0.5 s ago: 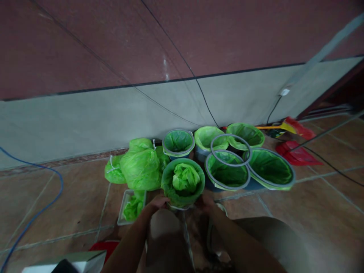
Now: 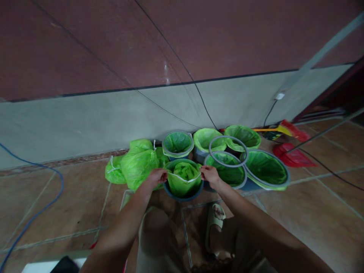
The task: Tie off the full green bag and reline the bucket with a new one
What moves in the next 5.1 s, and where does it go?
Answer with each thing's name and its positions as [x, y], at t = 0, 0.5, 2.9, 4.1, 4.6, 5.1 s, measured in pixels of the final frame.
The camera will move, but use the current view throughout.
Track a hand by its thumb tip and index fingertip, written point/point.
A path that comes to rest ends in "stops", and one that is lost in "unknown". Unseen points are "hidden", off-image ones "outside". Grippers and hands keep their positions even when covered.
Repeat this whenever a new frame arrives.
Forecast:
right hand: [199, 169]/[198, 172] [201, 165]/[203, 168] [195, 175]/[198, 171] [189, 183]/[199, 187] [194, 184]/[192, 181] [199, 177]/[200, 166]

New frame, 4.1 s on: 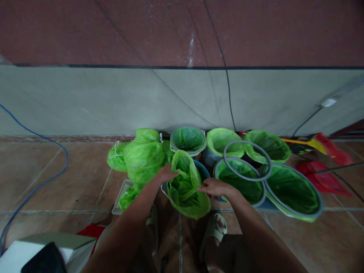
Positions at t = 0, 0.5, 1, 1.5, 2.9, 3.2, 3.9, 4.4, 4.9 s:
full green drawstring bag: [187, 187] [186, 187] [188, 184] [187, 184] [188, 186] [187, 185] [191, 182] [189, 180] [186, 175]
left hand: [177, 175]/[175, 171] [168, 172]/[168, 174] [168, 168]/[166, 169] [172, 172]/[172, 173] [179, 174]/[175, 170] [174, 183]/[174, 180] [191, 175]/[190, 177] [181, 169]/[178, 174] [154, 150]/[153, 151]
right hand: [196, 190]/[206, 197] [200, 191]/[199, 186] [208, 185]/[210, 171] [210, 170]/[209, 171] [187, 178]/[187, 178] [186, 183]/[185, 178] [189, 180]/[186, 182] [191, 175]/[188, 175] [226, 155]/[228, 154]

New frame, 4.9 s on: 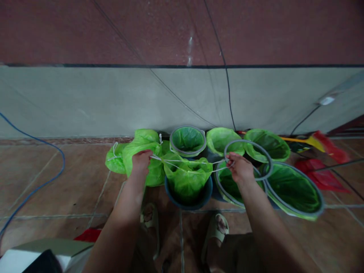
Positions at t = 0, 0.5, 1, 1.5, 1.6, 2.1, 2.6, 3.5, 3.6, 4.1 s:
full green drawstring bag: [187, 176] [187, 182] [192, 183] [186, 180] [186, 180] [185, 182] [188, 184] stops
left hand: [154, 151]/[153, 152] [199, 170]/[201, 166] [196, 175]/[199, 178] [176, 162]/[179, 166] [176, 161]/[178, 164] [184, 160]/[185, 164] [190, 161]/[192, 165] [192, 169]/[191, 178] [191, 168]/[192, 177] [191, 178]/[196, 177]
right hand: [228, 155]/[230, 154] [187, 170]/[189, 177] [203, 159]/[200, 161] [205, 166]/[203, 162] [208, 168]/[207, 165] [192, 175]/[197, 183] [196, 178]/[203, 186] [197, 171]/[196, 176] [199, 168]/[199, 173] [200, 171]/[195, 173]

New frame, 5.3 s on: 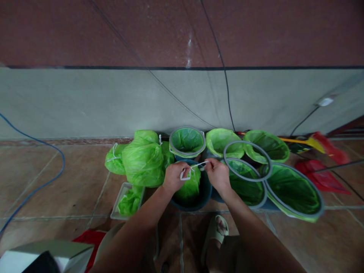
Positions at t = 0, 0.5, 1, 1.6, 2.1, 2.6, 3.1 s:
left hand: [188, 170]/[191, 173] [181, 174]/[181, 177] [193, 166]/[192, 169] [195, 172]/[198, 174] [189, 167]/[191, 172] [187, 166]/[187, 168] [194, 178]/[194, 177]
right hand: [207, 163]/[204, 162] [211, 161]/[211, 162] [198, 164]/[196, 164] [195, 172]/[191, 160] [190, 175]/[189, 161] [188, 177]/[189, 179] [194, 174]/[194, 174]

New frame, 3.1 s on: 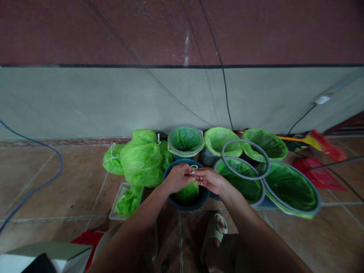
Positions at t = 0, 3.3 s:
left hand: [193, 177]/[192, 176] [182, 187]/[178, 161]
right hand: [192, 173]/[192, 173] [177, 169]/[178, 170]

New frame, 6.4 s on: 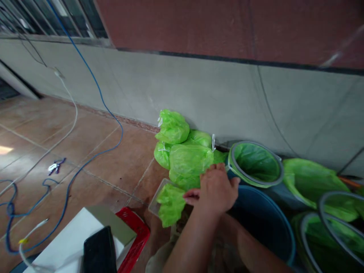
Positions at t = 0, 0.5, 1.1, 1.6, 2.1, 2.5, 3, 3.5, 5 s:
empty green liner bag: hidden outside [331, 228] [312, 233] [330, 239] [349, 229] [302, 217] outside outside
left hand: [237, 178]/[224, 166] [290, 228]/[286, 207] [320, 230]/[324, 224] [344, 263]/[336, 256] [321, 249]/[312, 248] [267, 199]/[269, 202] [278, 190]/[282, 186] outside [362, 253]/[322, 241]

